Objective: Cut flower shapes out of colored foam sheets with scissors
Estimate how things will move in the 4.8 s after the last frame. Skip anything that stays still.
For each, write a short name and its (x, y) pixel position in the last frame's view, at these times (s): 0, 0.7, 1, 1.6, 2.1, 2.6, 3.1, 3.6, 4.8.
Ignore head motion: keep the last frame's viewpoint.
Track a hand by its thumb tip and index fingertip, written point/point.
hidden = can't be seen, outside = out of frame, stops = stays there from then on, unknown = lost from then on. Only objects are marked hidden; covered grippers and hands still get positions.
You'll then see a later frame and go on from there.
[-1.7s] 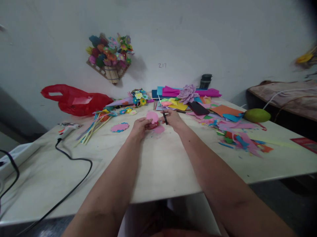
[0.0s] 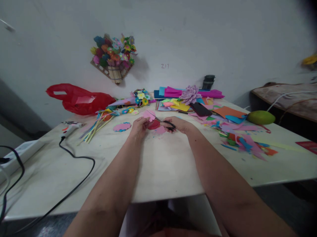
black-handled scissors: (161, 122) (162, 122) (162, 122) (161, 122) (162, 122) (162, 122) (167, 124) (168, 125) (170, 127)
right hand: (160, 124)/(164, 127) (160, 125)/(165, 127) (160, 126)/(165, 127) (160, 127)/(164, 127) (160, 125)/(165, 128) (160, 124)/(165, 128) (167, 127)/(169, 129) (170, 128)/(170, 129) (171, 133)/(171, 133)

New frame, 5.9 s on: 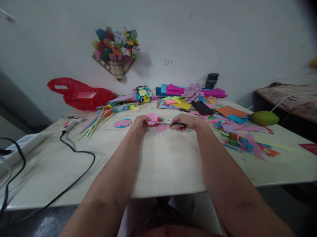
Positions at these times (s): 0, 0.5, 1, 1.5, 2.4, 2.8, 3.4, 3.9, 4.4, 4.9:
black-handled scissors: (170, 124) (170, 123) (170, 123) (173, 123) (167, 119) (166, 119) stops
right hand: (170, 129)/(171, 130) (170, 128)/(171, 129) (169, 129)/(171, 130) (172, 128)/(176, 129) (165, 123)/(172, 126) (164, 124)/(171, 126) (163, 123)/(170, 125) (163, 123)/(168, 125) stops

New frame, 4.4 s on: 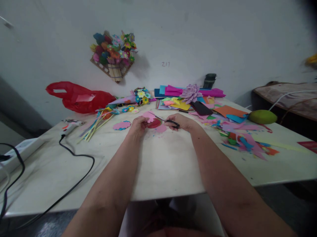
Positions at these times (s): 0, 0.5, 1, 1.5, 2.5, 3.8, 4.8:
black-handled scissors: (164, 120) (163, 120) (163, 120) (171, 121) (172, 125) stops
pink foam flower cutout: (149, 117) (148, 117) (147, 115) (146, 116) (152, 121) stops
left hand: (148, 119)/(147, 118) (148, 118)/(145, 118) (147, 117)/(143, 118) (147, 118)/(143, 119) (151, 122)/(148, 122) stops
right hand: (162, 125)/(166, 126) (161, 125)/(166, 126) (161, 125)/(167, 127) (170, 126)/(173, 128) (173, 130)/(174, 131) (171, 131)/(172, 132) (170, 131)/(172, 132)

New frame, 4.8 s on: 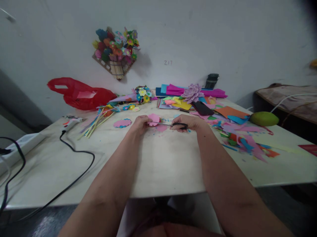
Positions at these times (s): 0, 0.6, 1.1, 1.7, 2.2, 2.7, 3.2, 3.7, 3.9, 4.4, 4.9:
black-handled scissors: (171, 125) (174, 121) (168, 113) (162, 111) (164, 115) (157, 119) stops
pink foam flower cutout: (154, 120) (150, 116) (158, 121) (157, 121) (151, 115) (145, 113) (145, 113) stops
left hand: (152, 121)/(149, 122) (148, 118)/(146, 118) (156, 123)/(154, 123) (156, 121)/(152, 122) (149, 116)/(146, 118) (144, 115)/(142, 116) (145, 116)/(143, 116) (146, 115)/(144, 114) stops
right hand: (171, 130)/(172, 131) (173, 124)/(175, 127) (162, 119)/(165, 114) (158, 119)/(161, 114) (158, 117)/(163, 118) (155, 117)/(157, 124) (153, 120)/(154, 125) stops

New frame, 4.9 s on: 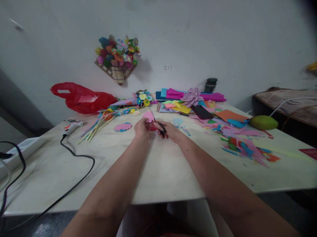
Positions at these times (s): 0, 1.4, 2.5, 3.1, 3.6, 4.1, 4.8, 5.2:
black-handled scissors: (157, 122) (158, 123) (158, 125) (171, 128) (171, 129) (170, 131) stops
pink foam flower cutout: (148, 117) (149, 117) (149, 118) (150, 119) (153, 123) (154, 125) stops
left hand: (148, 119)/(146, 119) (147, 119)/(145, 118) (147, 120)/(145, 119) (148, 121)/(146, 120) (151, 123)/(149, 122) (152, 125)/(151, 123) stops
right hand: (153, 124)/(155, 129) (156, 126)/(157, 129) (156, 128)/(159, 131) (171, 131)/(171, 133) (172, 134)/(172, 135) (170, 137)/(171, 137) stops

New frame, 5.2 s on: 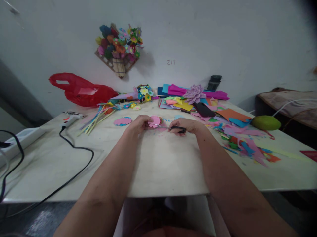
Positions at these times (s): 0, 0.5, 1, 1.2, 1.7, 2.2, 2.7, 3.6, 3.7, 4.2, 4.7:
black-handled scissors: (169, 128) (169, 128) (169, 127) (169, 127) (169, 127) (168, 129) (172, 113) (167, 111) (167, 111) (167, 111) (169, 114)
pink foam flower cutout: (155, 122) (154, 121) (155, 121) (154, 121) (154, 120) (151, 117) (149, 113) (157, 116) stops
left hand: (153, 122)/(152, 119) (153, 121)/(152, 119) (152, 120)/(152, 119) (152, 121)/(151, 119) (151, 120)/(151, 118) (149, 118)/(148, 116) (147, 116)/(145, 113) (155, 118)/(153, 116) (155, 118)/(153, 116) (155, 118)/(153, 115) (153, 117)/(150, 115)
right hand: (169, 134)/(170, 134) (169, 134)/(170, 133) (169, 133)/(170, 133) (168, 133)/(170, 133) (168, 132)/(171, 132) (168, 134)/(170, 134) (169, 119)/(170, 117) (161, 118)/(164, 113) (160, 118)/(164, 113) (161, 117)/(163, 113) (164, 118)/(166, 113)

